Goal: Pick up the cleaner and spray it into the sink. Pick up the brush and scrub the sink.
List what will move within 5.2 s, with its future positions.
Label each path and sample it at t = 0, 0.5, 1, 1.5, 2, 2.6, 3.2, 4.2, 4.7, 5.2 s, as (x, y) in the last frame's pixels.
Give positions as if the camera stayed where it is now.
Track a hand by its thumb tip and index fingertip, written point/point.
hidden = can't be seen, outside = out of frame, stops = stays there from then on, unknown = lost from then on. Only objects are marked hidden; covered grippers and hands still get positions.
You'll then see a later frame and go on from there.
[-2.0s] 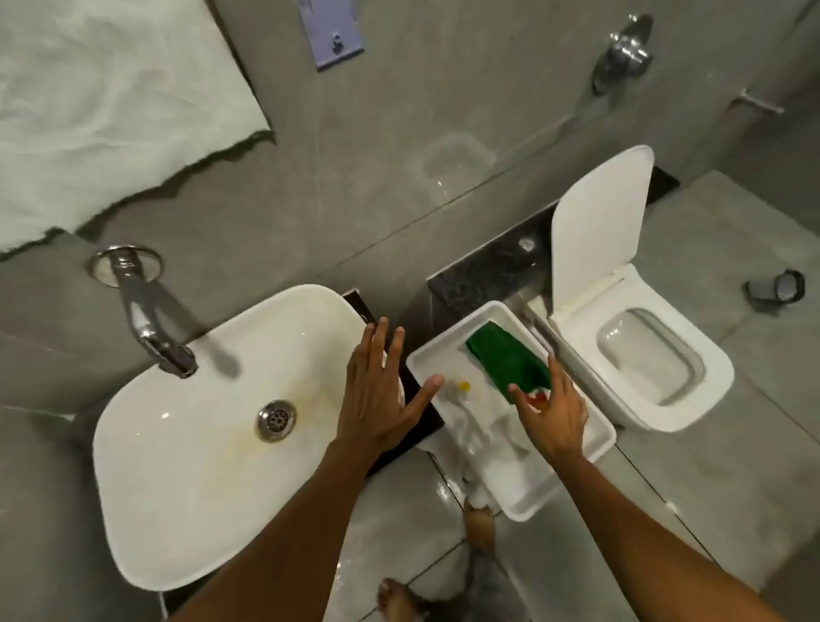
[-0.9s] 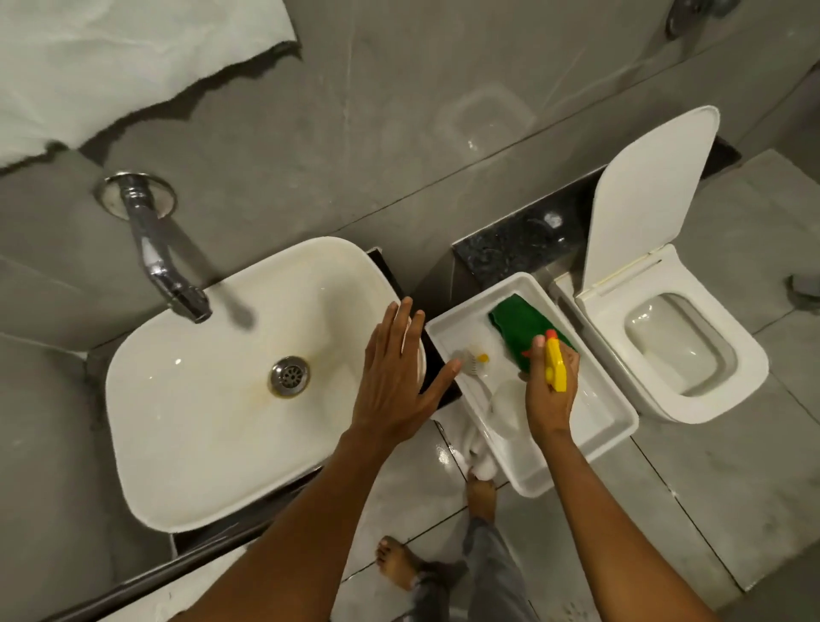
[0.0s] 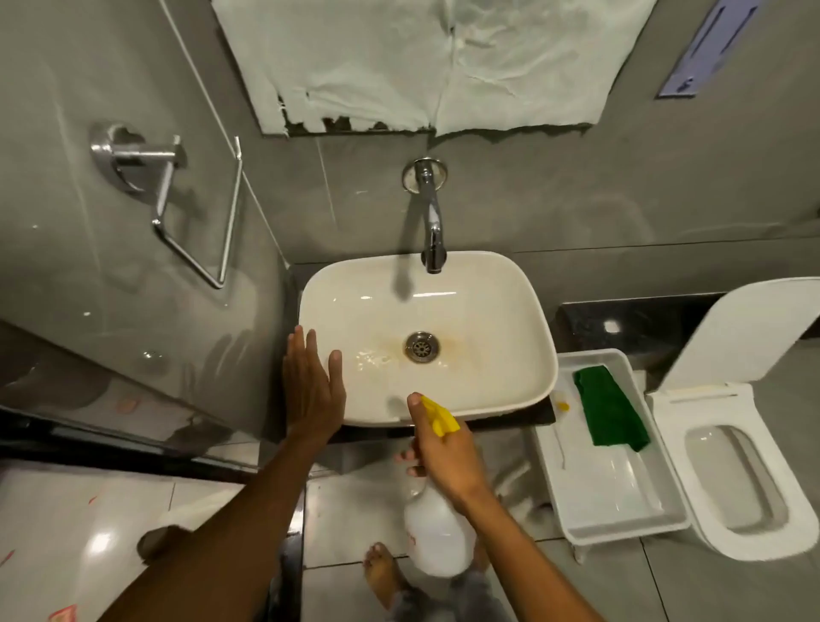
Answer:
white spray bottle with yellow and red trigger: (437, 500) (455, 498) (506, 495) (454, 524) (449, 502) (487, 506) (470, 498) (647, 465) (650, 482) (645, 483)
left hand: (336, 356)/(312, 336) (329, 360)/(312, 342) (333, 362)/(314, 345) (330, 362)/(313, 347) (330, 361)/(314, 346) (331, 362)/(314, 349) (379, 364)/(356, 344) (586, 369)/(567, 334) stops
right hand: (415, 396)/(400, 405) (445, 394)/(430, 413) (526, 396)/(505, 414) (440, 415)/(427, 431) (444, 395)/(431, 405) (491, 406)/(476, 417) (470, 408)/(461, 403) (660, 428)/(661, 427) (658, 456)/(677, 463) (562, 433)/(571, 435)

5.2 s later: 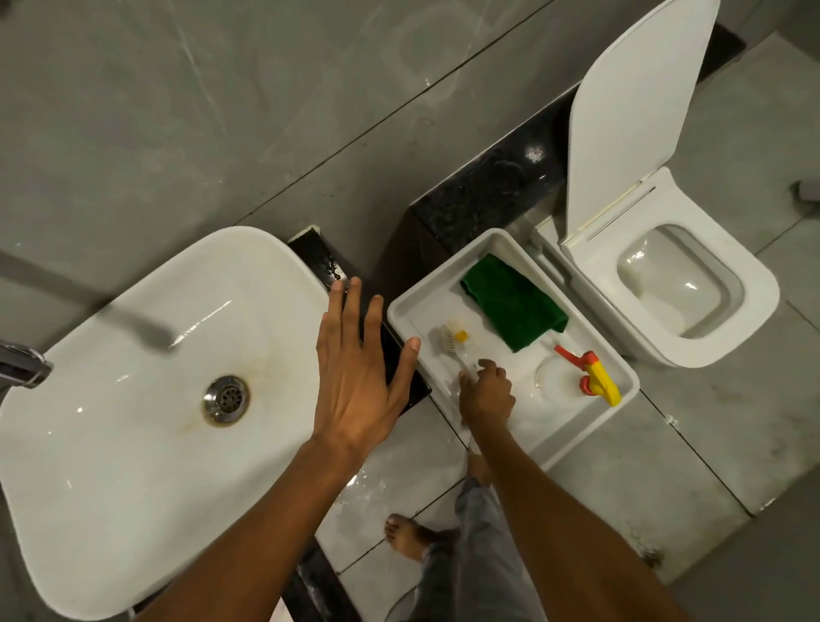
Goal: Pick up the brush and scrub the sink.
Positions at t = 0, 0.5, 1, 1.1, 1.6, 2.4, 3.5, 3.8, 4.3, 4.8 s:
white scrub brush with yellow tip: (459, 355) (463, 356) (394, 256) (317, 266) (280, 354) (132, 480) (224, 419) (149, 503) (199, 485) (178, 446)
left hand: (412, 335)/(374, 294) (409, 335)/(374, 295) (232, 406)/(189, 369) (154, 443)/(109, 415) (48, 505)/(22, 492) (32, 511)/(27, 494) (9, 526)/(10, 499) (11, 527)/(9, 500) (7, 530)/(9, 502) (12, 509)/(23, 497)
right hand: (465, 372)/(480, 362) (473, 380)/(488, 373) (387, 313)/(375, 328) (318, 327)/(313, 339) (286, 393)/(307, 388) (148, 505)/(165, 506) (248, 453)/(241, 466) (188, 512)/(179, 529) (241, 487)/(226, 501) (193, 491)/(193, 501)

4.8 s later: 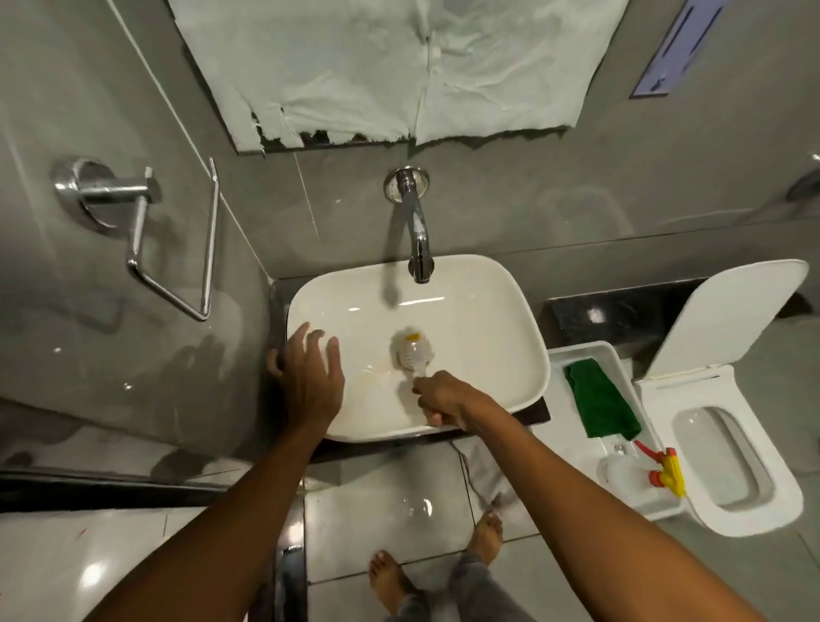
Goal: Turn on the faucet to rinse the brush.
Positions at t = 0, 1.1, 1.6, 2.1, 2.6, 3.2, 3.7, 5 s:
white scrub brush with yellow tip: (415, 360) (429, 346) (426, 345) (435, 349) (429, 339) (431, 338) (431, 329) (551, 306)
left hand: (331, 342)/(326, 341) (444, 257)/(419, 268) (431, 270)/(406, 271) (430, 266)/(420, 265) (431, 264)/(423, 261) (436, 261)/(416, 263) (435, 256)/(419, 267) (499, 331)/(491, 338)
right hand: (421, 389)/(417, 396) (436, 369)/(427, 382) (438, 368)/(441, 373) (442, 362)/(434, 368) (451, 364)/(452, 369) (442, 356)/(425, 362) (444, 352)/(431, 368) (567, 337)/(553, 338)

